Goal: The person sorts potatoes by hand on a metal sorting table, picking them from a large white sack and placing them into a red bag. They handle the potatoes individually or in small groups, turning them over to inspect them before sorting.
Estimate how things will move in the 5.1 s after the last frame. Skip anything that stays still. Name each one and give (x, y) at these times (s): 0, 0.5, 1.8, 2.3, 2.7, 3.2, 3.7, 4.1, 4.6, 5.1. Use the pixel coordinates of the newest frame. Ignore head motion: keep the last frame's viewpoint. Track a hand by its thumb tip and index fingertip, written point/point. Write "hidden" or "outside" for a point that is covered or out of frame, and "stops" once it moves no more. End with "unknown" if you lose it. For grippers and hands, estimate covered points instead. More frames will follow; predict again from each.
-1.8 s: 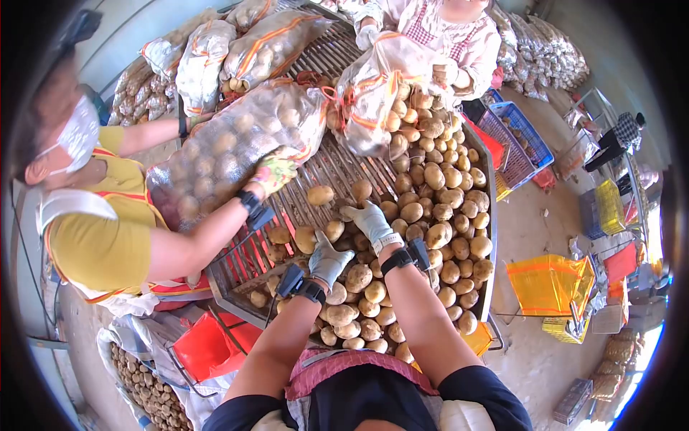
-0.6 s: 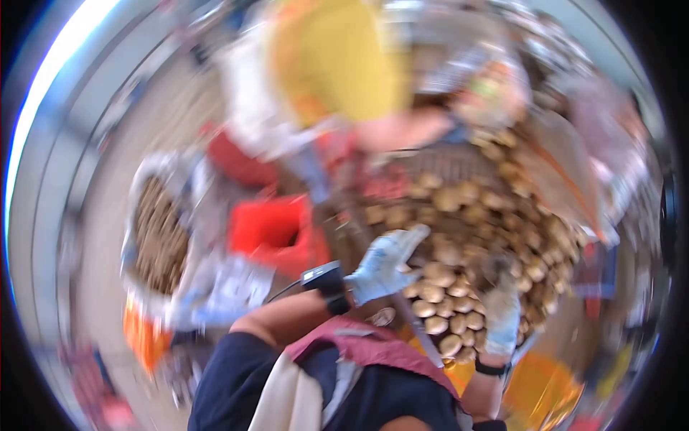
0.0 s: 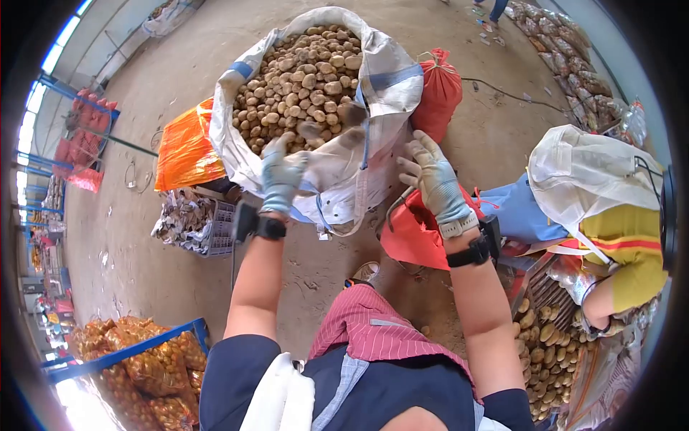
large white sack: (314, 113) (314, 113) (301, 135) (305, 121) (360, 113) stops
left hand: (303, 152)/(291, 138) (358, 184)/(347, 176) (275, 184)/(276, 185) (272, 185)/(277, 189) (337, 175)/(330, 165) (517, 340)/(530, 332) (523, 340)/(533, 328) (522, 341)/(530, 331) (528, 342)/(537, 334) (521, 329)/(523, 322)
right hand: (417, 143)/(413, 138) (513, 231)/(485, 220) (312, 186)/(316, 169) (325, 186)/(321, 173) (521, 265)/(511, 245) (500, 408)/(509, 409) (545, 378)/(556, 384) (588, 364)/(596, 373) (584, 385)/(584, 389) (536, 326)/(544, 308)

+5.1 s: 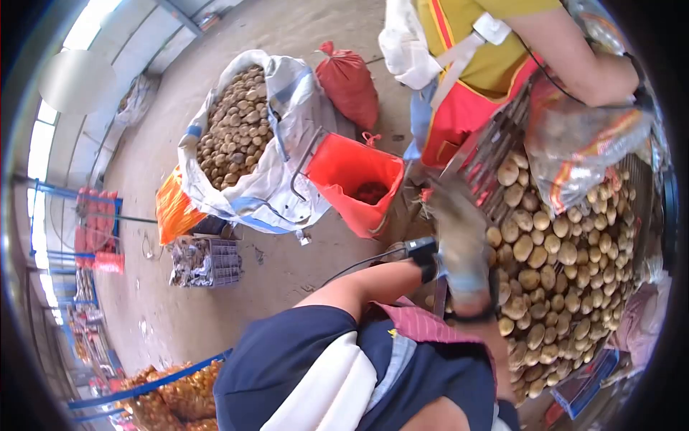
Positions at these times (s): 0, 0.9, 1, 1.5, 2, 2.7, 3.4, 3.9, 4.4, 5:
dark oblong potato: hidden (587, 205) (585, 202) (592, 219) hidden hidden hidden hidden hidden hidden
clear sack with orange stripes: (581, 145) (581, 145) (581, 145) (581, 145) (581, 145) (581, 145) (586, 164) (610, 183) (620, 200) hidden
small brown potato: hidden hidden hidden hidden hidden hidden (591, 311) (565, 326) (548, 324) (553, 238)
left hand: (472, 247)/(472, 239) (476, 251)/(484, 233) (476, 251)/(484, 234) (476, 251)/(483, 235) (474, 242)/(473, 232) (519, 243)/(522, 182) (553, 194)/(539, 152) (614, 175)/(612, 156) (586, 155)/(584, 140) (488, 235)/(487, 210)
right hand: (438, 223)/(454, 202) (578, 227)/(592, 229) (578, 207)/(600, 210) (586, 210)/(602, 227) (385, 203)/(399, 183) (629, 218)/(636, 220) (589, 307)/(597, 309) (558, 327)/(571, 324) (539, 322)/(557, 318) (545, 236)/(555, 232)

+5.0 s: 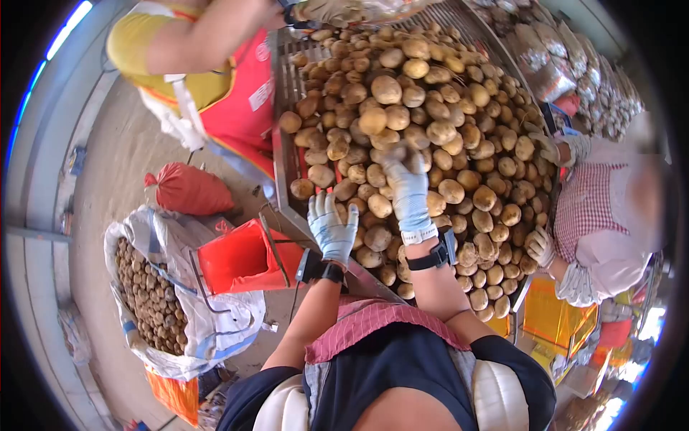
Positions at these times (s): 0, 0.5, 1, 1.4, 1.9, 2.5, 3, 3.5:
pale yellow potato: hidden hidden hidden hidden hidden (480, 278) (468, 292) (451, 292)
left hand: (353, 207)/(332, 194) (350, 214)/(336, 203) (350, 216)/(342, 206) (345, 217)/(341, 206) (346, 230)/(336, 211) (372, 263)/(374, 248) (394, 282)/(396, 259) (373, 252)/(394, 258)
right hand: (388, 163)/(397, 147) (239, 310)/(224, 281) (301, 332)/(287, 314) (466, 291)/(467, 273) (436, 297)/(459, 270) (487, 278)/(484, 267) (479, 291)/(474, 276) (445, 298)/(452, 283)

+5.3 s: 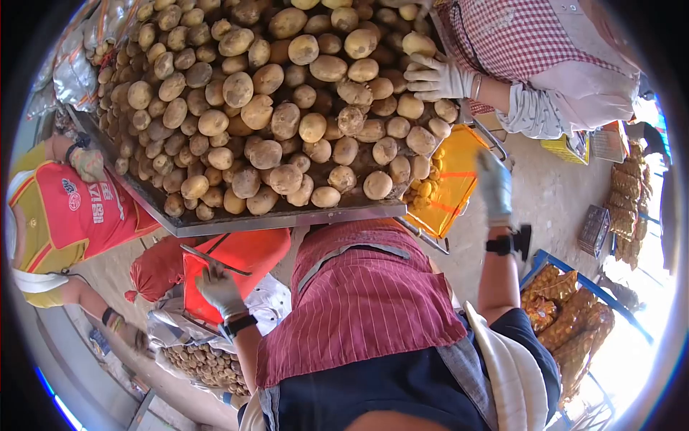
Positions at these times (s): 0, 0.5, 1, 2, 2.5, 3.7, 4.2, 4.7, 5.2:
rough lumpy potato: (351, 120) (357, 133) hidden hidden hidden hidden hidden hidden hidden
handful of small potatoes: hidden hidden hidden (257, 223) (258, 210) (291, 231) (274, 225) (268, 228) (263, 247)
left hand: (196, 276)/(204, 263) (242, 207)/(242, 193) (243, 214)/(245, 203) (248, 218)/(250, 208) (256, 206)/(256, 194) (264, 202)/(291, 190) (237, 208)/(272, 189) (231, 216)/(266, 189) (229, 241)/(253, 216)
right hand: (477, 161)/(479, 150) (357, 168)/(356, 158) (373, 112)/(369, 99) (387, 126)/(395, 117) (351, 92)/(346, 67) (322, 66)/(319, 53) (326, 126)/(322, 104) (286, 164)/(293, 134) (400, 121)/(408, 112)

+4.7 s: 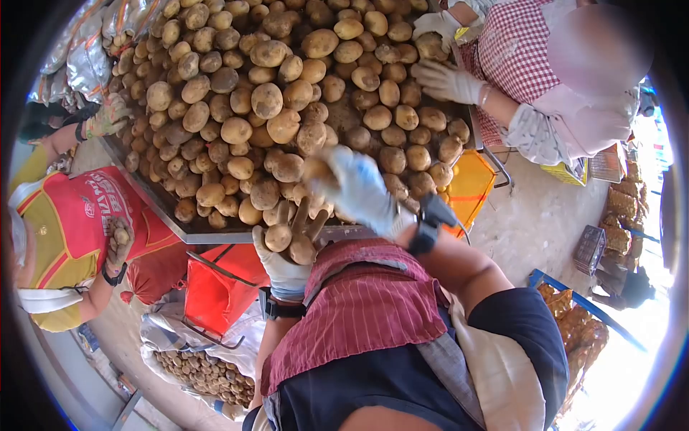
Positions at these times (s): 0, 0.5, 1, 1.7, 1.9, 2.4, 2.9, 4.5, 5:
handful of small potatoes: (290, 242) (281, 260) (279, 254) (262, 258) (212, 303) hidden hidden hidden hidden
left hand: (253, 228)/(289, 204) (246, 252)/(274, 229) (244, 249)/(276, 221) (226, 264)/(248, 236) (192, 314)/(201, 286) (206, 290)/(210, 285) (213, 289)/(217, 283) (358, 213)/(340, 183) (207, 357)/(211, 345)
right hand: (315, 181)/(322, 151) (418, 146)/(425, 137) (434, 120)/(422, 121) (389, 142)/(394, 123) (339, 155)/(340, 132) (305, 195)/(288, 188) (404, 110)/(394, 106) (374, 198)/(361, 177) (333, 154)/(334, 131)

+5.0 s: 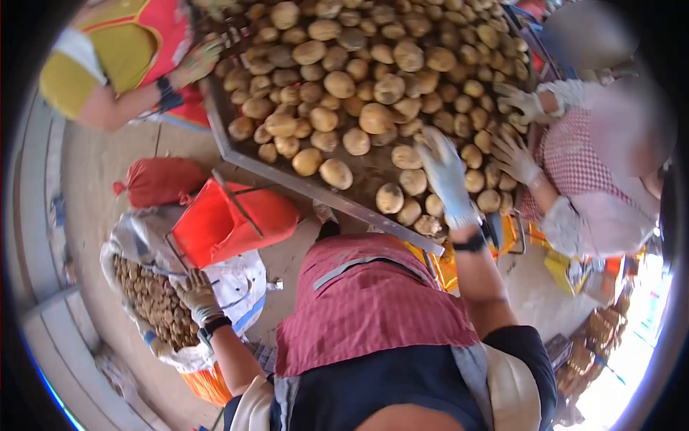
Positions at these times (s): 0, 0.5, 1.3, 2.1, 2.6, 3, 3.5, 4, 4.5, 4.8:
handful of tan potatoes: hidden hidden hidden hidden hidden hidden (313, 155) (313, 182) (299, 178) (287, 192)
left hand: (175, 281)/(185, 272) (277, 196)/(282, 188) (317, 177)/(326, 173) (163, 272)/(162, 261) (216, 222)/(228, 212) (303, 150)/(312, 142) (281, 143)/(313, 140) (282, 166)/(321, 165) (263, 166)/(310, 157) (251, 183)/(291, 164)
right hand: (416, 149)/(424, 133) (402, 221)/(407, 192) (357, 147)/(368, 118) (422, 81)/(429, 66) (429, 98)/(436, 87) (372, 55)/(375, 45) (348, 125)/(348, 106) (392, 123)/(389, 111) (336, 120)/(327, 104) (379, 132)/(375, 120)

